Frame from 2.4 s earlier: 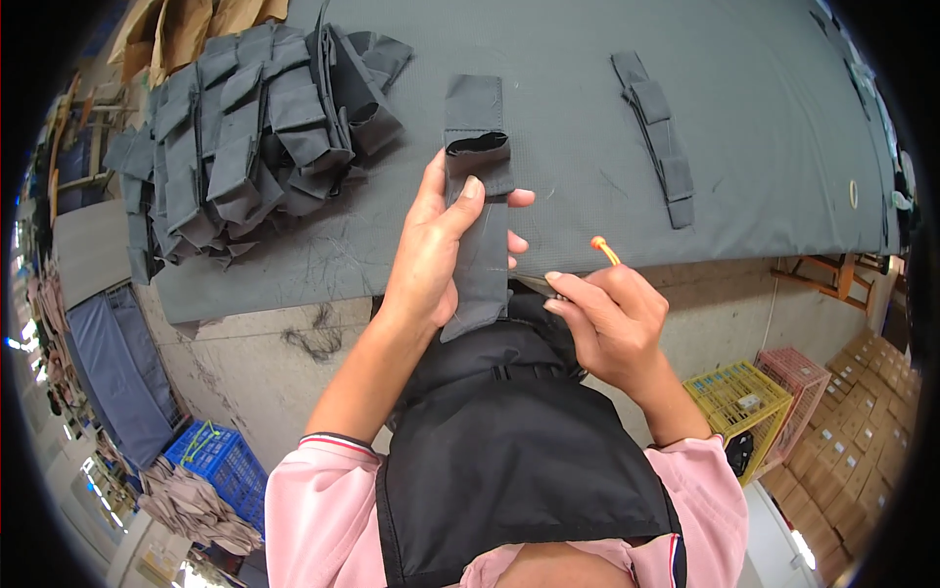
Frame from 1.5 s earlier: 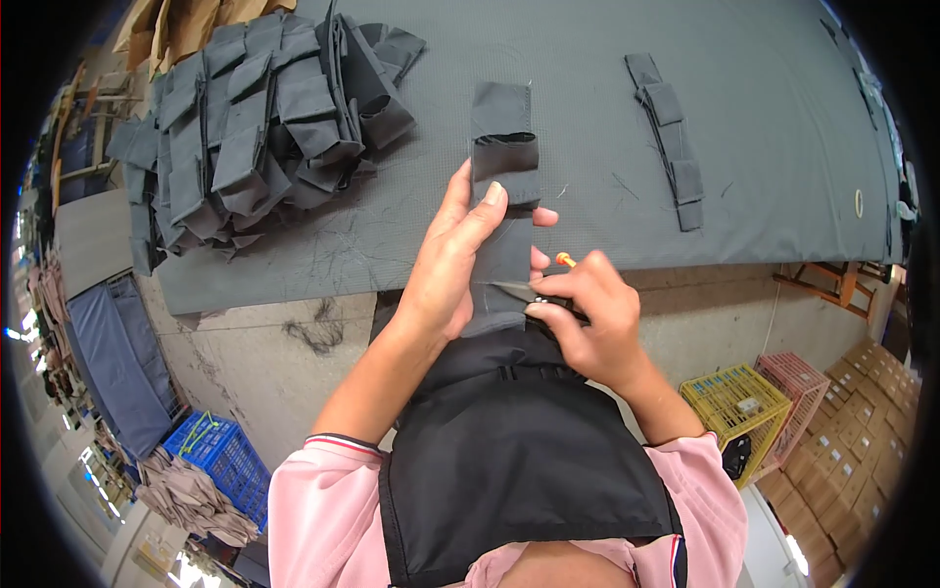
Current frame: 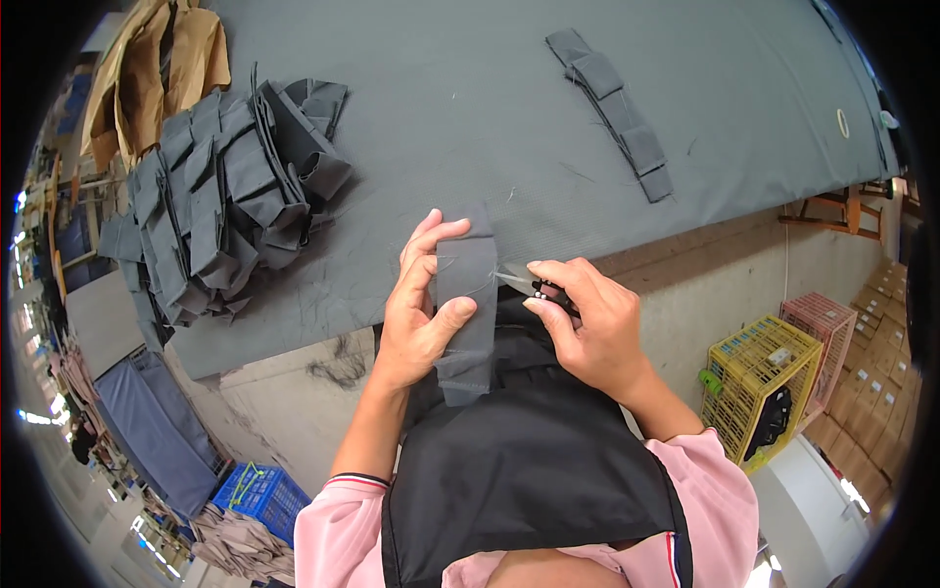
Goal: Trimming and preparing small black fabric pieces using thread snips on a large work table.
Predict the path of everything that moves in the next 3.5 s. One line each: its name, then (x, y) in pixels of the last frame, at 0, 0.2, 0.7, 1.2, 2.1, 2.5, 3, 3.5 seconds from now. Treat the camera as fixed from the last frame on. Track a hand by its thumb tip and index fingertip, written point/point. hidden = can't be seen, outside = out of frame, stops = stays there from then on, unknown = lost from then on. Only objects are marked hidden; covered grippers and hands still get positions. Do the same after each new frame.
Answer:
dark gray fabric strip with loops: (467, 301) (468, 299) (470, 297) (472, 298) (480, 308) (459, 283) (478, 260) (469, 258)
black thread snips with orange cord: (546, 291) (541, 279) (548, 290) (547, 288) (531, 272) (547, 366) (552, 262) (532, 255)
left hand: (483, 306)/(466, 269) (485, 311)/(468, 271) (483, 310)/(467, 279) (483, 314)/(474, 285) (511, 370)/(486, 274) (424, 201)/(450, 210) (411, 246)/(449, 224) (482, 264)/(467, 270)
right hand: (533, 300)/(539, 271) (535, 289)/(537, 263) (543, 298)/(549, 276) (539, 296)/(545, 277) (530, 280)/(533, 264) (520, 355)/(499, 323) (513, 273)/(522, 280) (494, 264)/(502, 261)

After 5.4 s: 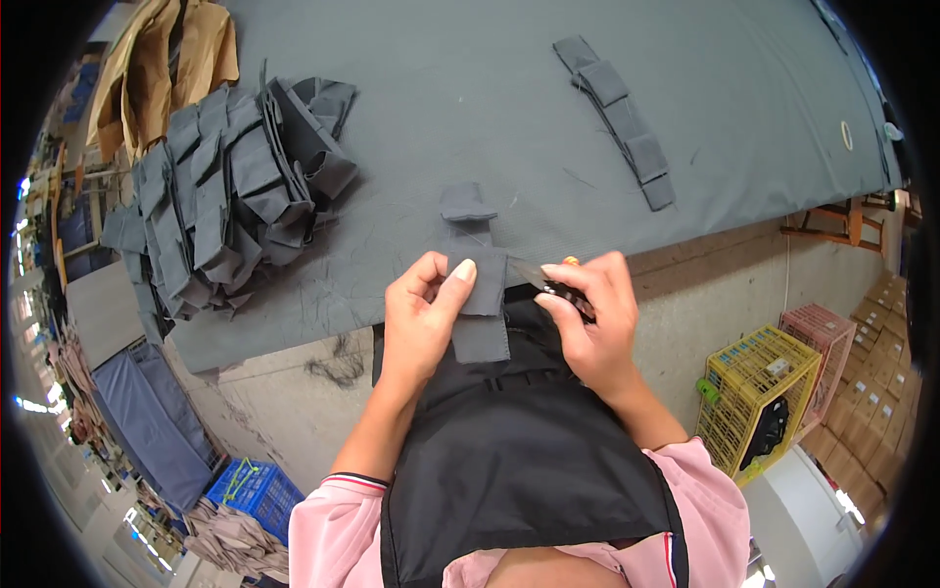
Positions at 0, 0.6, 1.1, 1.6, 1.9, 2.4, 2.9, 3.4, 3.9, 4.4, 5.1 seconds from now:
dark gray fabric strip with loops: (477, 275) (480, 285) (477, 283) (463, 279) (463, 284) (466, 288) (469, 293) (474, 291) (481, 294) stops
black thread snips with orange cord: (558, 290) (534, 277) (511, 276) (550, 287) (538, 299) (540, 307) (536, 310) (529, 308) (537, 290) (520, 317) (525, 316)
left hand: (469, 265)/(463, 289) (452, 260)/(472, 271) (458, 251)/(454, 288) (455, 236)/(460, 249) (453, 242)/(458, 255) (450, 239)/(453, 264) (458, 250)/(453, 277) (459, 246)/(451, 284) (468, 255)/(463, 283) (474, 249)/(456, 293) (475, 251)/(456, 293)
right hand: (543, 292)/(553, 269) (515, 282)/(518, 255) (497, 268)/(496, 255) (526, 290)/(539, 265) (520, 309)/(526, 283) (526, 316)/(531, 289) (521, 316)/(529, 291) (521, 313)/(526, 292) (518, 306)/(524, 284) (514, 323)/(520, 306) (519, 322)/(526, 305)

